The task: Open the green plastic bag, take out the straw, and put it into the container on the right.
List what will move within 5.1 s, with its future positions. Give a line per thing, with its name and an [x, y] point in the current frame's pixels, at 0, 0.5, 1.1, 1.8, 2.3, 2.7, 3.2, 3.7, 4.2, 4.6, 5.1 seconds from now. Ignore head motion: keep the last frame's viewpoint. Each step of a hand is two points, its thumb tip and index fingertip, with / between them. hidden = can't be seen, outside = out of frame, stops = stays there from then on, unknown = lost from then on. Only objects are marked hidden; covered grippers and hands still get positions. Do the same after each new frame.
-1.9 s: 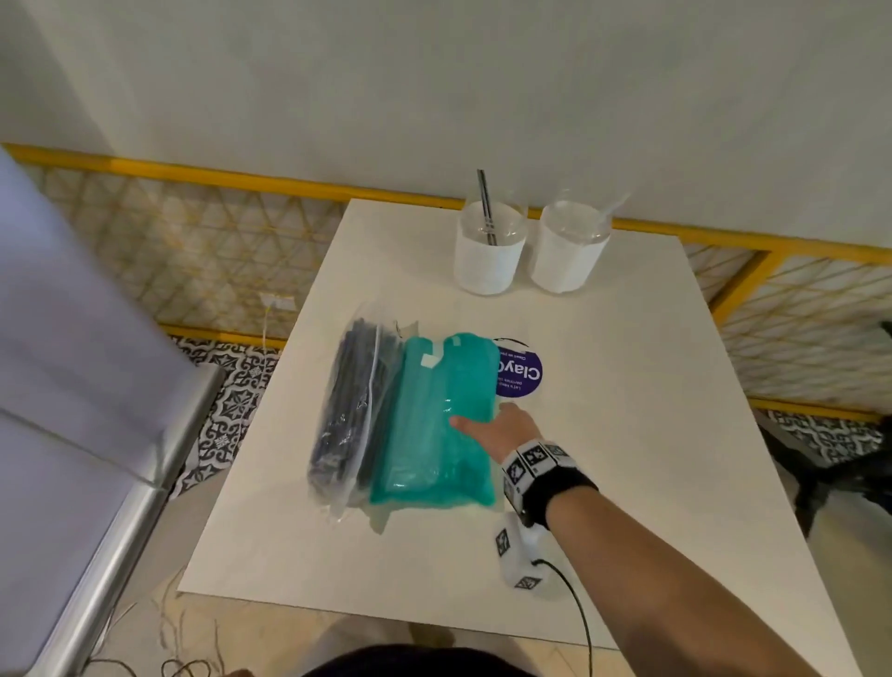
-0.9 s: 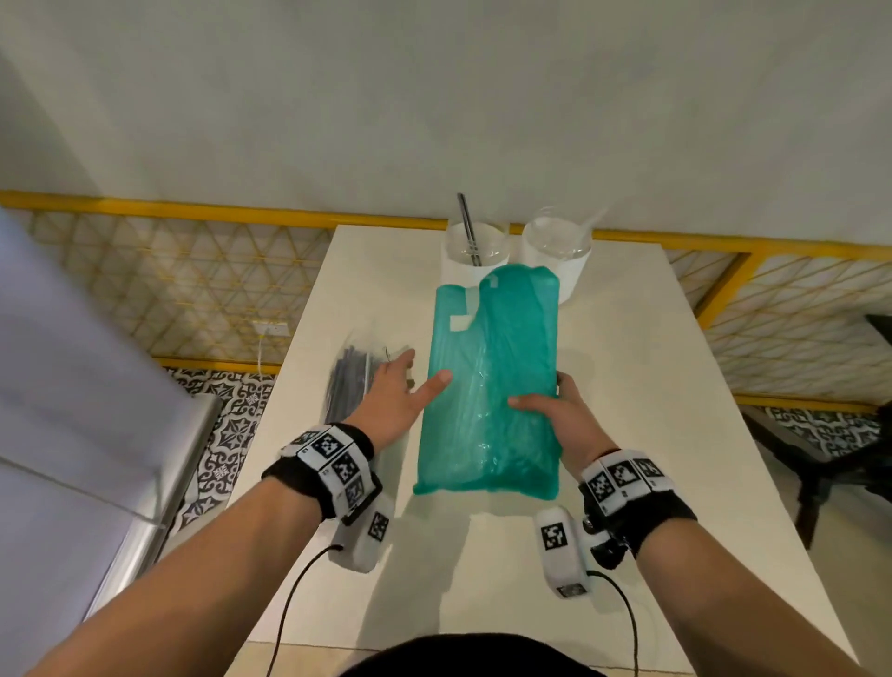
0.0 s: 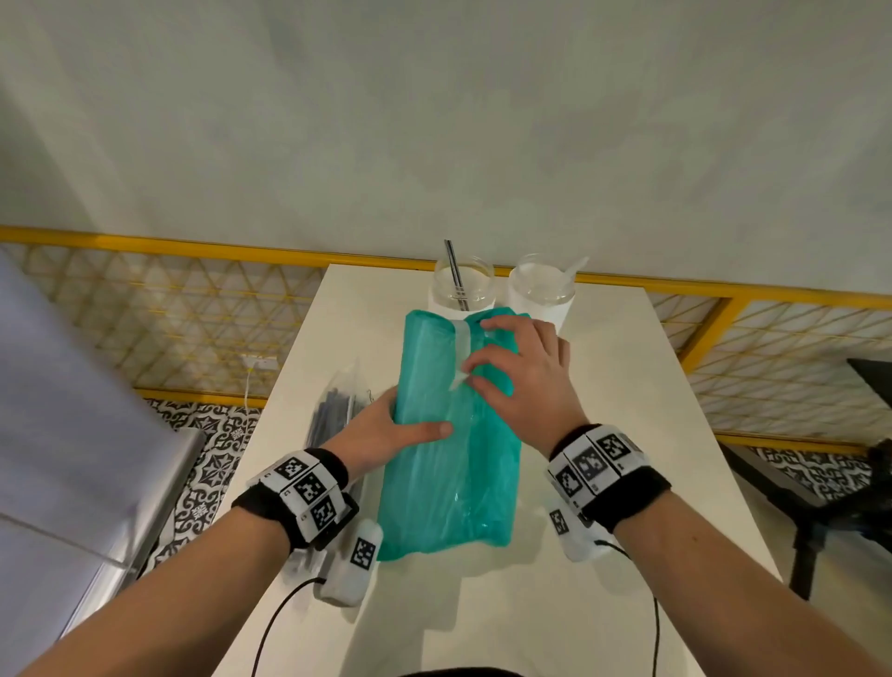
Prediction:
green plastic bag: [453, 436] [467, 441] [470, 447] [485, 439] [483, 433] [475, 438] [472, 443] [471, 457] [462, 477] [459, 455] [461, 485]
left hand: [453, 428]/[443, 397] [442, 478]/[442, 427] [464, 460]/[453, 422] [488, 370]/[468, 367] [438, 352]/[480, 322] [452, 332]/[463, 313] [443, 347]/[481, 360] [423, 419]/[450, 367] [425, 415]/[437, 424] [468, 446]/[463, 395] [450, 501]/[430, 412]
right hand: [467, 379]/[467, 364] [525, 292]/[529, 295] [511, 369]/[522, 365] [529, 307]/[505, 325] [536, 335]/[535, 338] [528, 341]/[502, 338] [516, 358]/[496, 334] [547, 401]/[501, 368] [518, 428]/[504, 449] [493, 456]/[470, 388] [515, 460]/[520, 402]

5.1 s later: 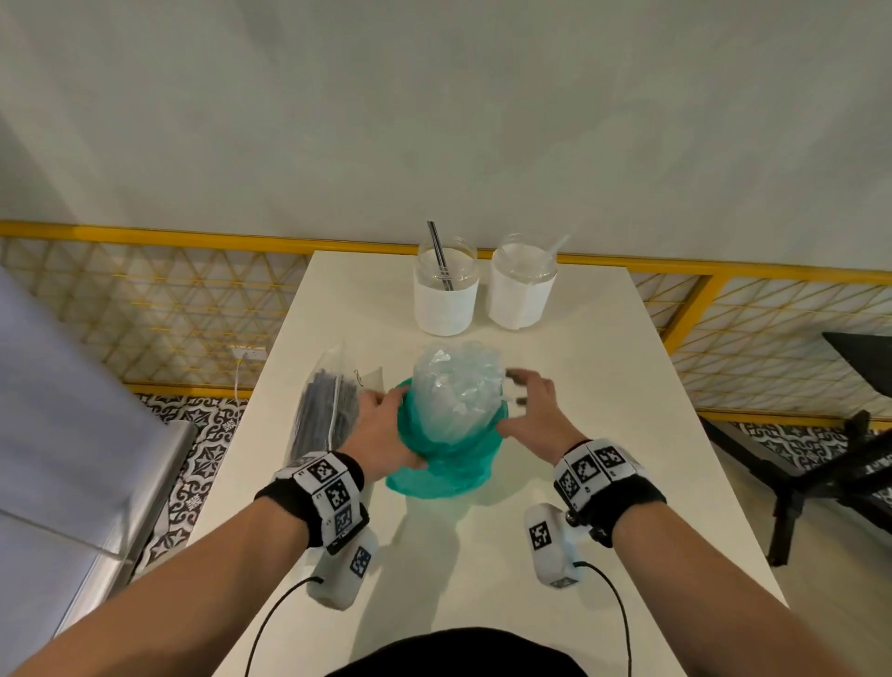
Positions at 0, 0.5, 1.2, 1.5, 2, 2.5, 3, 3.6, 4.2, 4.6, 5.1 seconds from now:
green plastic bag: [446, 455] [453, 463] [450, 410] [448, 424] [458, 465] [459, 474] [448, 480] [446, 492] [455, 487] [475, 478] [471, 477]
white-labeled jar for clear straws: [521, 285] [521, 285] [528, 260] [534, 293] [582, 430] stops
single clear straw: [556, 247] [556, 247] [559, 241] [568, 284] [588, 378] [579, 373] [568, 373] [551, 373] [551, 373] [551, 373] hidden
bunch of clear wrapped straws: hidden hidden hidden hidden hidden hidden hidden hidden [501, 412] [522, 408] [584, 365]
left hand: [435, 469]/[415, 386] [467, 464]/[420, 389] [455, 399]/[425, 361] [452, 411]/[421, 371] [453, 451]/[427, 398] [459, 461]/[430, 410] [440, 466]/[418, 416] [455, 476]/[417, 400] [453, 439]/[418, 396] [479, 442]/[443, 394] [474, 433]/[439, 387]
right hand: [498, 430]/[502, 375] [488, 432]/[469, 391] [533, 274]/[530, 262] [536, 295]/[532, 302] [571, 411]/[580, 411] [587, 339]/[575, 346] [537, 369]/[543, 319] [462, 438]/[467, 388] [468, 424]/[478, 403] [477, 418]/[487, 390] [546, 310]/[556, 302]

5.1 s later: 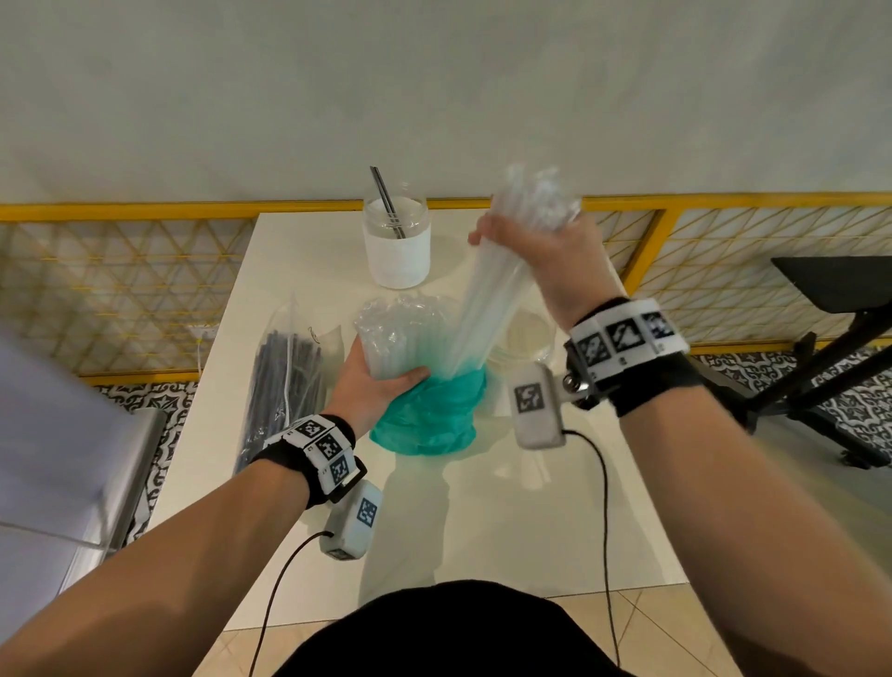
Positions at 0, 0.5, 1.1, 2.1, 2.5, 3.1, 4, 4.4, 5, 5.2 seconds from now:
green plastic bag: [429, 415] [448, 400] [426, 402] [416, 405] [425, 408] [440, 384] [422, 382] [407, 394] [390, 395] [389, 391]
bunch of clear wrapped straws: [502, 265] [537, 278] [513, 301] [513, 301] [513, 301] hidden hidden hidden hidden hidden
bunch of clear wrapped straws: hidden hidden hidden [460, 332] [466, 331] [559, 218] [514, 291] stops
bunch of clear wrapped straws: hidden hidden hidden [398, 344] [403, 345] [402, 333] [391, 338] [396, 346] [413, 341] [411, 324]
left hand: [428, 371]/[390, 331] [426, 377]/[389, 342] [413, 385]/[385, 349] [430, 378]/[407, 346] [431, 377]/[410, 346] [432, 362]/[404, 334] [423, 367]/[391, 341] [421, 386]/[396, 342] [432, 392]/[411, 345] [431, 386]/[404, 325]
right hand: [475, 228]/[485, 219] [508, 250]/[531, 235] [494, 282]/[523, 230] [430, 344]/[441, 326] [432, 343]/[444, 325] [532, 188]/[538, 178] [485, 286]/[545, 230] [404, 381]/[424, 307] [384, 346]/[396, 327] [376, 328]/[397, 307]

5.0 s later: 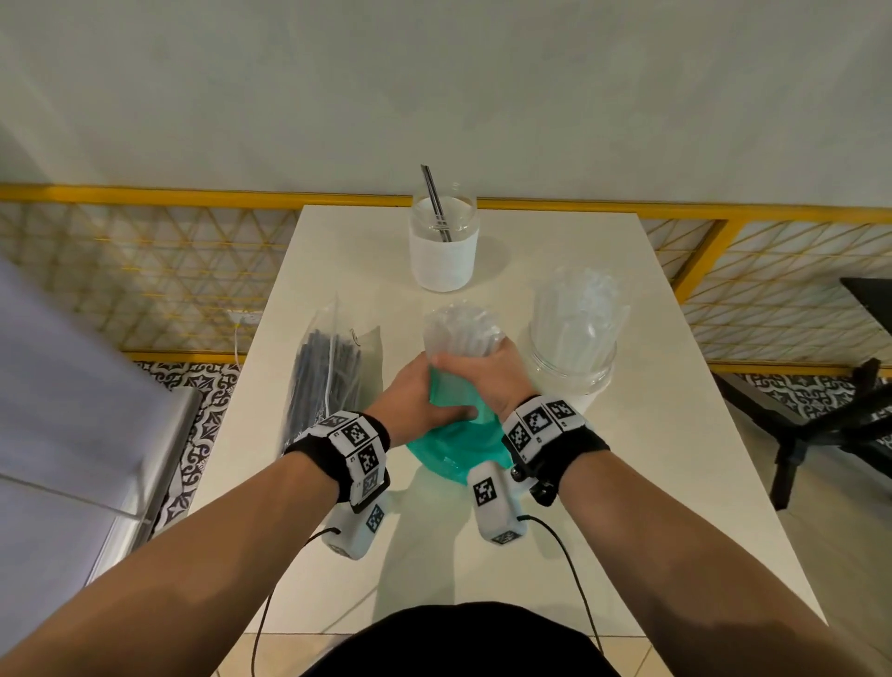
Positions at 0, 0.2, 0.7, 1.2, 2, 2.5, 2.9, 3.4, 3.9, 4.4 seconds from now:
green plastic bag: [457, 440] [458, 437] [455, 443] [480, 374] [563, 354] stops
bunch of clear wrapped straws: [460, 356] [462, 340] [488, 317] [650, 225] [659, 240] [654, 255] [629, 287] [615, 296] [614, 291] [615, 299]
left hand: [477, 411]/[457, 358] [477, 405]/[450, 336] [473, 418]/[452, 362] [454, 324]/[449, 306] [562, 369]/[549, 363] [570, 360]/[540, 362] [582, 373]/[543, 363] [574, 261]/[542, 278] [565, 266]/[582, 242] [564, 381]/[542, 350]
right hand: [432, 360]/[444, 340] [427, 343]/[447, 320] [460, 283]/[486, 273] [620, 183]/[639, 167] [619, 212]/[641, 201] [617, 234]/[664, 198] [594, 274]/[637, 239] [579, 283]/[614, 258] [583, 282]/[630, 254] [584, 269]/[598, 212]

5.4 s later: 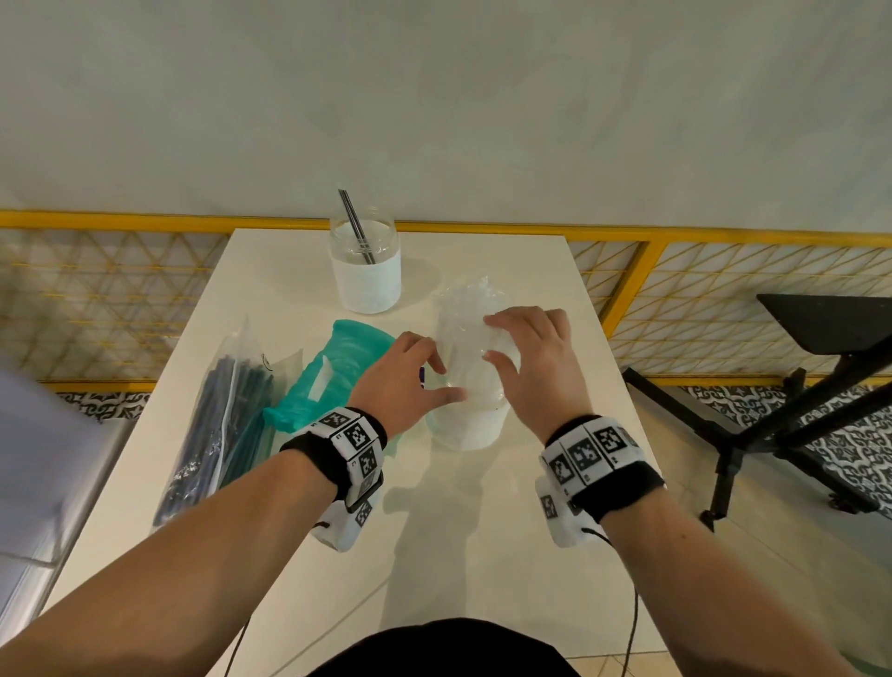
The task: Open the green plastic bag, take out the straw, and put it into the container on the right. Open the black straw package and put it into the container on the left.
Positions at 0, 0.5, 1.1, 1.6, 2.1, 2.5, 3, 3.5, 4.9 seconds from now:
green plastic bag: [332, 377] [332, 377] [332, 377] [332, 377] [341, 419] [432, 472] [549, 469] [593, 482] [593, 482]
white-labeled jar for clear straws: [468, 405] [468, 405] [468, 405] [528, 394] [539, 390] stops
bunch of clear wrapped straws: [471, 332] [460, 329] [460, 329] [549, 327] [558, 333] stops
left hand: [467, 394]/[440, 375] [468, 393]/[442, 374] [518, 391]/[492, 373] [440, 407]/[442, 374] [347, 454]/[362, 431] [430, 431]/[440, 404] [403, 499]/[424, 488] unknown
right hand: [491, 352]/[493, 317] [476, 314]/[469, 284] [519, 351]/[531, 319] [537, 352]/[556, 317] [350, 494]/[382, 386] [441, 454]/[469, 394] [533, 487]/[543, 469] unknown

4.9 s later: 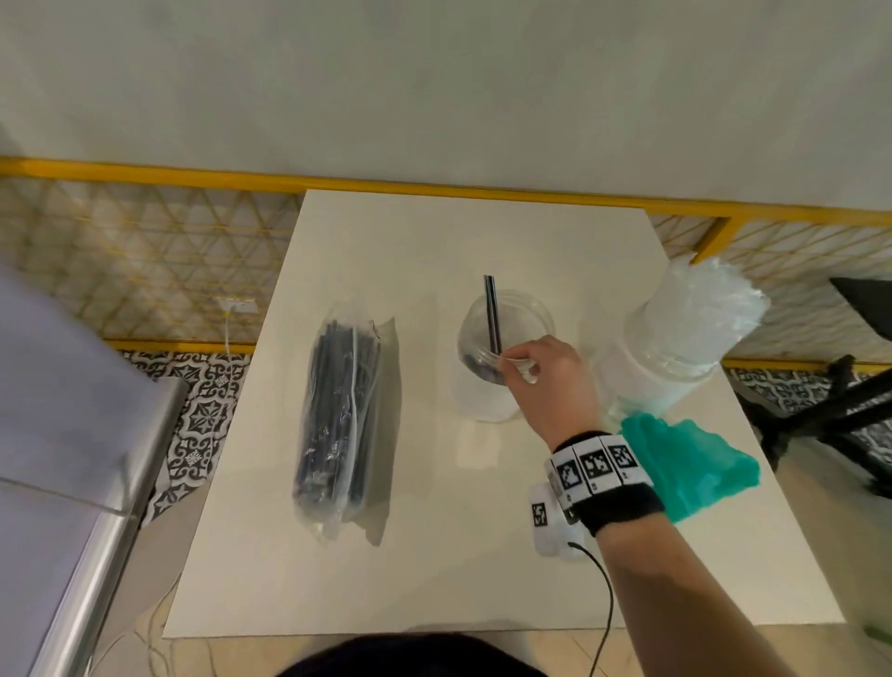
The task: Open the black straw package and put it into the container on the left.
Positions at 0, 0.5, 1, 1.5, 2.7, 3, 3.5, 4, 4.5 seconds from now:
clear package of black straws: [339, 419] [366, 435] [397, 454] [431, 474] [499, 480] [476, 479] [418, 458] stops

